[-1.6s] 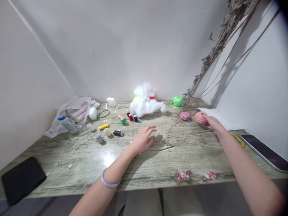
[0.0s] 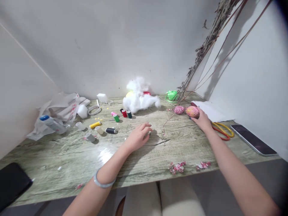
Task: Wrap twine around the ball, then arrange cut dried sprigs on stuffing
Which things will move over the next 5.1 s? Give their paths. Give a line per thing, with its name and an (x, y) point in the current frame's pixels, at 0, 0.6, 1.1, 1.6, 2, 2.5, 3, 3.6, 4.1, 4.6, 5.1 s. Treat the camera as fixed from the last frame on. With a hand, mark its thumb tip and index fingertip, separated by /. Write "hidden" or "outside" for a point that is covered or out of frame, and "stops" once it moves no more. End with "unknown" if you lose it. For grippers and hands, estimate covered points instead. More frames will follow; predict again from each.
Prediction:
white cloth sheet: (59, 101) (59, 101) (56, 98) (49, 103) (45, 84) (118, 63) (182, 153) (174, 138) (168, 142) (162, 146) (163, 141)
left hand: (148, 134)/(152, 132) (142, 132)/(146, 132) (66, 108)/(64, 108) (66, 107)/(64, 108) (51, 95)/(42, 93) (113, 76)/(116, 80) (199, 170)/(196, 169) (168, 146)/(166, 140) (156, 136)/(167, 139) (154, 134)/(153, 134) (141, 135)/(141, 136)
right hand: (190, 118)/(196, 108) (179, 127)/(186, 112) (173, 123)/(173, 115) (177, 126)/(176, 118) (176, 125)/(176, 118) (168, 126)/(164, 118) (196, 147)/(191, 137) (184, 132)/(182, 114) (173, 136)/(169, 113) (173, 132)/(172, 129) (181, 133)/(179, 133)

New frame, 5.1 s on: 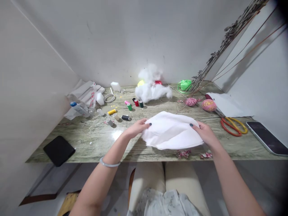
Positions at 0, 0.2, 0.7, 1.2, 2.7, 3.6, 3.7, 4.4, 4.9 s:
white cloth sheet: (172, 131) (168, 130) (170, 128) (172, 128) (167, 131) (163, 129) (162, 129) (161, 130) (161, 132)
left hand: (153, 124)/(152, 125) (143, 117)/(141, 116) (166, 145)/(164, 138) (164, 138)/(163, 137) (155, 123)/(162, 118) (153, 138)/(150, 123) (155, 134)/(153, 122) stops
right hand: (189, 125)/(187, 124) (189, 126)/(187, 125) (190, 130)/(194, 119) (192, 138)/(195, 125) (177, 115)/(178, 116) (165, 134)/(165, 122) (162, 134)/(163, 122) (191, 90)/(188, 93) (165, 112)/(162, 102)

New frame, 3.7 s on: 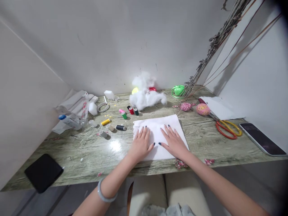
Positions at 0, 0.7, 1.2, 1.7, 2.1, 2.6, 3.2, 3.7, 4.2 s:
white cloth sheet: (160, 137) (159, 138) (159, 141) (159, 137) (160, 138) (160, 137) (165, 109) (163, 146) (166, 146)
left hand: (153, 143)/(150, 130) (152, 143)/(150, 131) (154, 142)/(152, 130) (147, 136)/(145, 125) (153, 147)/(148, 132) (144, 155)/(146, 155) (134, 112)/(145, 112) (152, 172)/(159, 156) (158, 138)/(157, 127)
right hand: (160, 143)/(160, 130) (185, 96)/(182, 99) (161, 120)/(157, 110) (160, 130)/(159, 120) (164, 138)/(160, 127) (168, 156)/(161, 147) (194, 116)/(180, 108) (172, 162)/(164, 146) (160, 135)/(156, 125)

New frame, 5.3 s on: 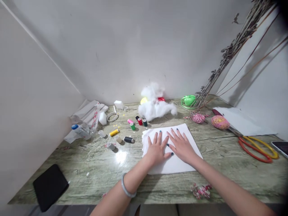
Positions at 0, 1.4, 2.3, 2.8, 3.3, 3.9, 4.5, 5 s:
small white stuffing clump: (153, 91) (153, 79) (134, 98) stops
large white stuffing clump: (156, 110) (156, 110) (158, 101) (170, 76) (170, 107) (170, 108) (171, 108) (181, 104)
left hand: (172, 155)/(168, 137) (162, 145)/(162, 147) (161, 145)/(161, 145) (162, 145)/(161, 145) (162, 145)/(161, 145) (157, 118)/(153, 111) (155, 111)/(154, 107) (135, 102)/(132, 102)
right hand: (169, 145)/(167, 134) (158, 79)/(157, 80) (169, 89)/(170, 88) (182, 67)/(184, 66) (175, 98)/(177, 91) (170, 116)/(169, 114) (171, 114)/(168, 111) (183, 110)/(183, 107)

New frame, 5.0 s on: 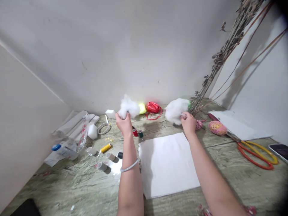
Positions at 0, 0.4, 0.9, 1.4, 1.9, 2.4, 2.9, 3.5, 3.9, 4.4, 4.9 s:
large white stuffing clump: (177, 110) (168, 102) stops
fluffy white stuffing piece: (129, 109) (153, 112) (163, 150) (165, 145) (161, 148) (165, 142) (166, 160) (164, 160) (166, 152) (167, 159) (168, 156)
left hand: (129, 113)/(125, 112) (149, 117)/(144, 113) (162, 152)/(157, 143) (156, 148)/(153, 142) (158, 154)/(157, 145) (157, 149)/(153, 140) (159, 151)/(159, 143) (156, 152)/(157, 146) (151, 147)/(151, 146) (155, 146)/(156, 141) (155, 147)/(154, 147)
right hand: (181, 117)/(180, 114) (167, 115)/(166, 109) (169, 148)/(166, 140) (173, 143)/(171, 137) (168, 151)/(166, 143) (174, 140)/(173, 134) (166, 154)/(164, 145) (167, 154)/(166, 147) (172, 144)/(172, 140) (169, 147)/(169, 142) (172, 142)/(175, 140)

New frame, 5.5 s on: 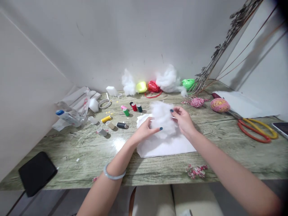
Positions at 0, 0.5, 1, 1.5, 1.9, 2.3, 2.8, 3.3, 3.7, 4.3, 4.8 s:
fluffy white stuffing piece: (162, 119) (154, 113) (151, 108) (154, 109) (158, 110) (156, 109) (158, 125) (162, 133) (162, 127) (162, 133) (162, 127)
left hand: (161, 128)/(158, 120) (154, 121)/(153, 118) (145, 115)/(141, 117) (153, 119)/(148, 112) (151, 118)/(147, 111) (146, 115)/(145, 111) (145, 114)/(147, 113) (156, 122)/(154, 121) (148, 116)/(146, 115) (155, 119)/(153, 121) (150, 115)/(149, 113)
right hand: (170, 110)/(173, 110) (163, 120)/(162, 116) (168, 115)/(168, 112) (161, 120)/(163, 113) (165, 119)/(165, 116) (169, 115)/(170, 112) (166, 116)/(165, 109) (163, 122)/(162, 120) (170, 113)/(170, 110) (162, 122)/(162, 123) (166, 118)/(166, 116)

